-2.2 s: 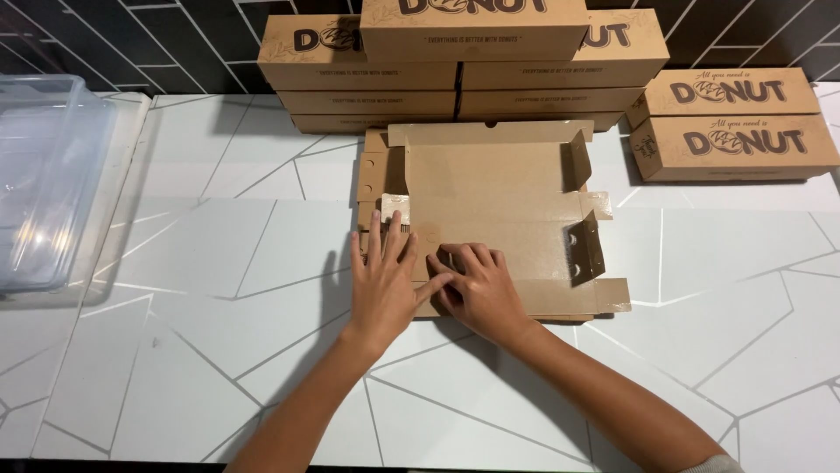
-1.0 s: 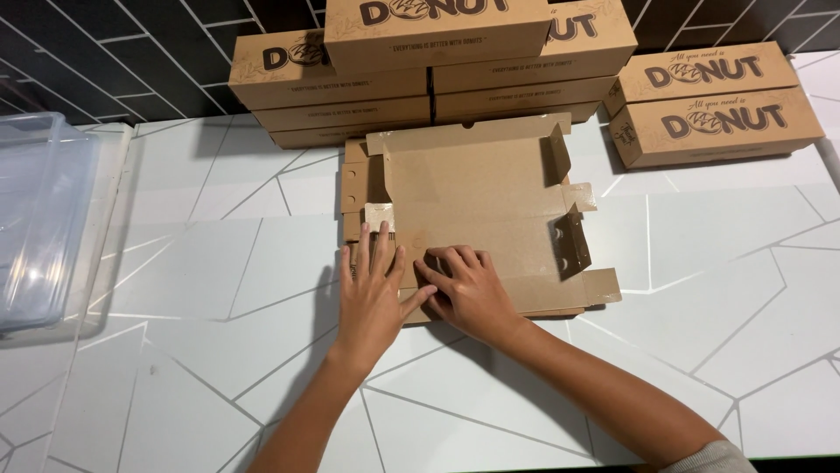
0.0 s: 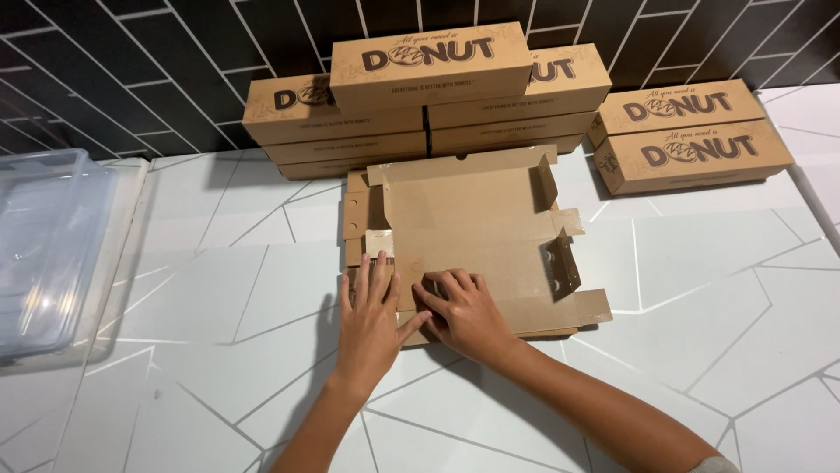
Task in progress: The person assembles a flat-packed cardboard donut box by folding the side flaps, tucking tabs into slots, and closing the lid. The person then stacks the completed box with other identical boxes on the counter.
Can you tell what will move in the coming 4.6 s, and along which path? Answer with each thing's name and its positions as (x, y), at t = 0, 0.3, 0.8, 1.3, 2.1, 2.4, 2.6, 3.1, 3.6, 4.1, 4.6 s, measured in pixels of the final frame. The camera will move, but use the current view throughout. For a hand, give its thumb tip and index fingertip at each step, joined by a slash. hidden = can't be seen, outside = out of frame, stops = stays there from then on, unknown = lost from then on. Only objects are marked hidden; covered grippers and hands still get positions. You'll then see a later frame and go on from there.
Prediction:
foldable brown cardboard donut box: (470, 244) (469, 244) (463, 242) (463, 241) (462, 238) (464, 237) (463, 236) (459, 221) (449, 219) (450, 219) (443, 225)
left hand: (433, 312)/(399, 281) (434, 294)/(398, 262) (366, 335)/(350, 330) (380, 338)/(363, 329) (388, 333)/(391, 314) (387, 326)/(390, 311) (387, 325)/(389, 301) (374, 288)/(371, 270) (361, 288)/(332, 262) (363, 287)/(334, 268) (378, 301)/(372, 284)
right hand: (426, 315)/(420, 295) (425, 310)/(419, 294) (607, 288)/(608, 283) (551, 333)/(555, 308) (566, 330)/(561, 297) (549, 336)/(536, 313) (562, 313)/(543, 302) (556, 286)/(572, 256) (529, 285)/(534, 259) (528, 285)/(530, 259) (532, 283)/(537, 262)

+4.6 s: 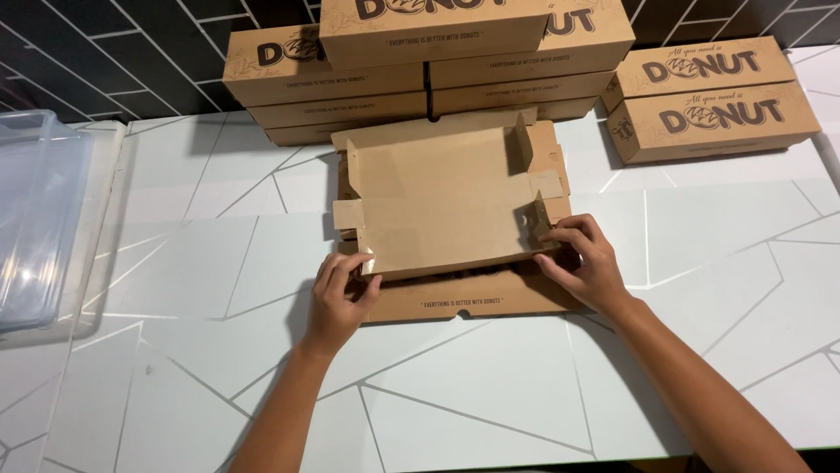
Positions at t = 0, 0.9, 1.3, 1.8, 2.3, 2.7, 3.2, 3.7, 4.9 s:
left hand: (378, 276)/(371, 258) (538, 263)/(528, 241) (537, 264)/(534, 237) (534, 262)/(534, 235) (535, 263)/(535, 242) (534, 265)/(535, 241) (536, 263)/(535, 236) (333, 273)/(337, 263) (358, 269)/(366, 278)
right hand: (539, 257)/(545, 235) (541, 237)/(533, 219) (551, 240)/(545, 198) (556, 250)/(553, 199) (556, 247)/(549, 208) (549, 247)/(542, 211) (537, 251)/(543, 242) (558, 247)/(570, 239) (384, 310)/(368, 282)

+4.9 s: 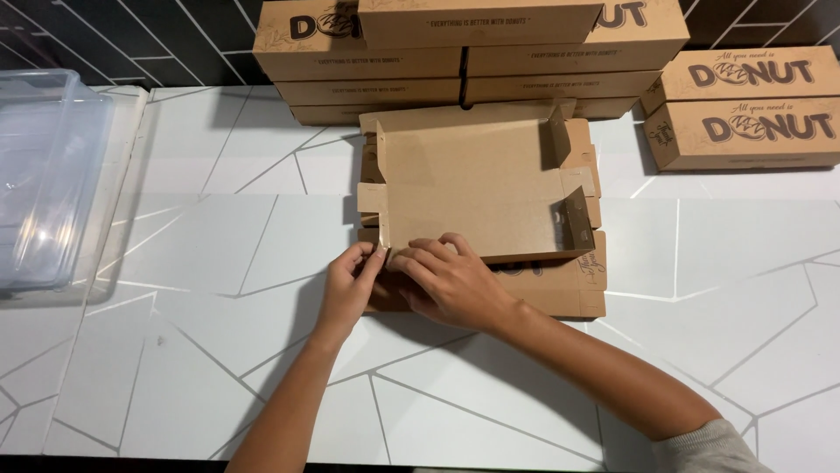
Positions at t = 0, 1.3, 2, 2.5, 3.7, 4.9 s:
left hand: (383, 249)/(390, 258) (379, 251)/(387, 266) (382, 255)/(382, 268) (383, 253)/(375, 268) (382, 214)/(342, 233) (390, 191)/(368, 188)
right hand: (407, 291)/(393, 262) (411, 305)/(395, 266) (410, 301)/(398, 266) (413, 296)/(398, 265) (564, 210)/(587, 227) (556, 183)/(560, 179)

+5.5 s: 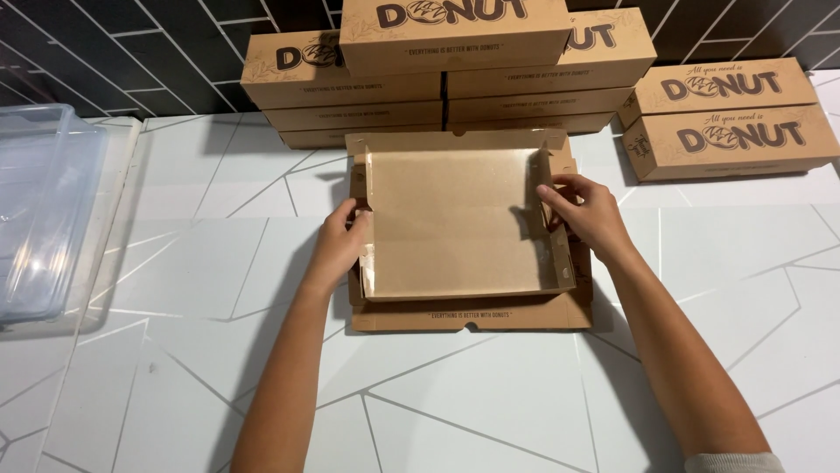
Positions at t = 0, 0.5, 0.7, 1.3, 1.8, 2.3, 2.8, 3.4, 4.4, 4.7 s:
foldable brown cardboard donut box: (459, 217) (459, 216) (461, 212) (468, 219) (473, 240) (466, 216) (467, 218) (470, 205) (465, 213) (445, 192)
left hand: (373, 211)/(360, 204) (364, 203)/(364, 203) (355, 212)/(357, 199) (376, 214)/(372, 203) (374, 233)/(352, 228) (377, 194)/(368, 186) (385, 199)/(371, 190) (384, 197)/(381, 204) (375, 204)/(377, 207) (355, 203)/(361, 204)
right hand: (538, 189)/(555, 182) (564, 187)/(553, 180) (575, 184)/(560, 174) (550, 198)/(555, 182) (568, 222)/(565, 211) (545, 187)/(545, 171) (550, 192)/(548, 179) (549, 181)/(544, 182) (552, 196)/(553, 182) (544, 195)/(542, 175)

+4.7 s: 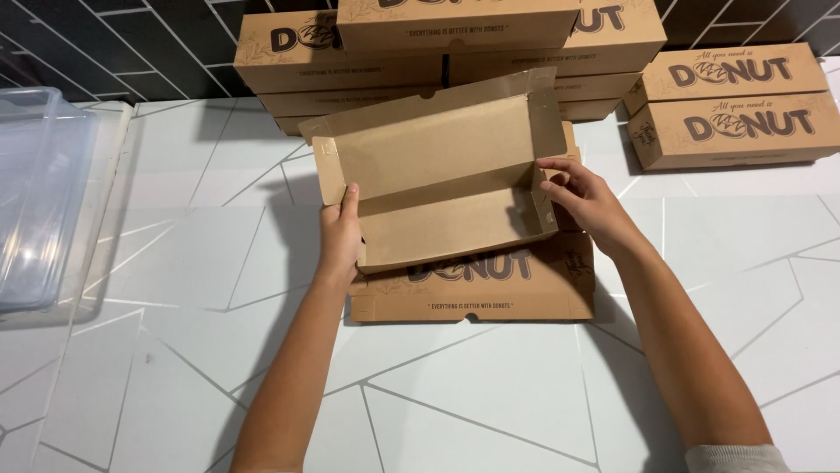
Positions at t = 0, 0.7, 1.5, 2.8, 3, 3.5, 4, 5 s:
foldable brown cardboard donut box: (444, 181) (451, 190) (444, 203) (441, 202) (444, 200) (445, 201) (446, 195) (480, 184)
left hand: (351, 193)/(357, 194) (335, 212)/(309, 174) (536, 201)/(522, 203) (531, 210)/(526, 197) (531, 209)/(531, 198) (531, 214)/(534, 203) (530, 218)/(529, 197) (384, 213)/(360, 232)
right hand: (545, 186)/(543, 164) (537, 196)/(540, 188) (528, 219)/(530, 198) (536, 212)/(536, 194) (532, 218)/(533, 199) (538, 206)/(538, 192) (530, 210)/(529, 201) (589, 198)/(625, 145)

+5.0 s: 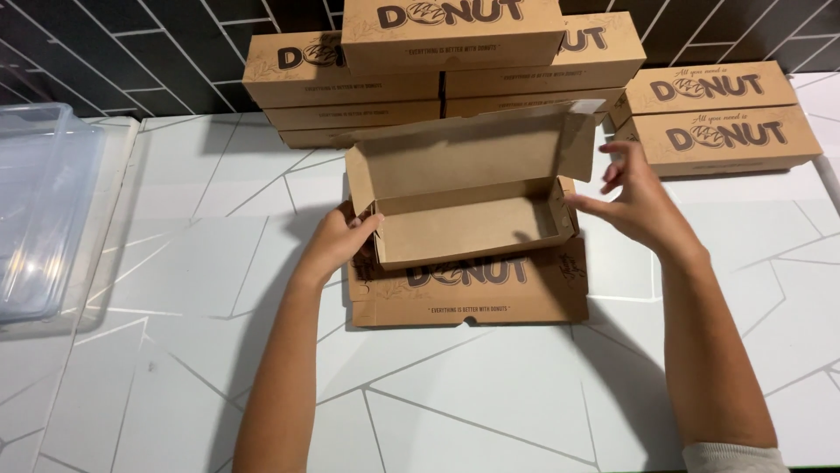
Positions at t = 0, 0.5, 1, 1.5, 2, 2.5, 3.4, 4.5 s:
foldable brown cardboard donut box: (469, 191) (481, 207) (479, 202) (478, 204) (478, 204) (479, 201) (457, 204) (453, 173)
left hand: (378, 218)/(355, 236) (396, 226)/(380, 232) (385, 241)/(376, 232) (378, 228)/(377, 232) (386, 224)/(373, 232) (384, 230)/(369, 243) (365, 218)/(355, 240) (349, 188)/(328, 177)
right hand: (570, 202)/(601, 153) (411, 228)/(387, 210) (407, 228)/(381, 211) (408, 230)/(386, 208) (407, 232)/(382, 211) (404, 233)/(387, 205) (620, 148)/(617, 150) (565, 155)/(560, 131)

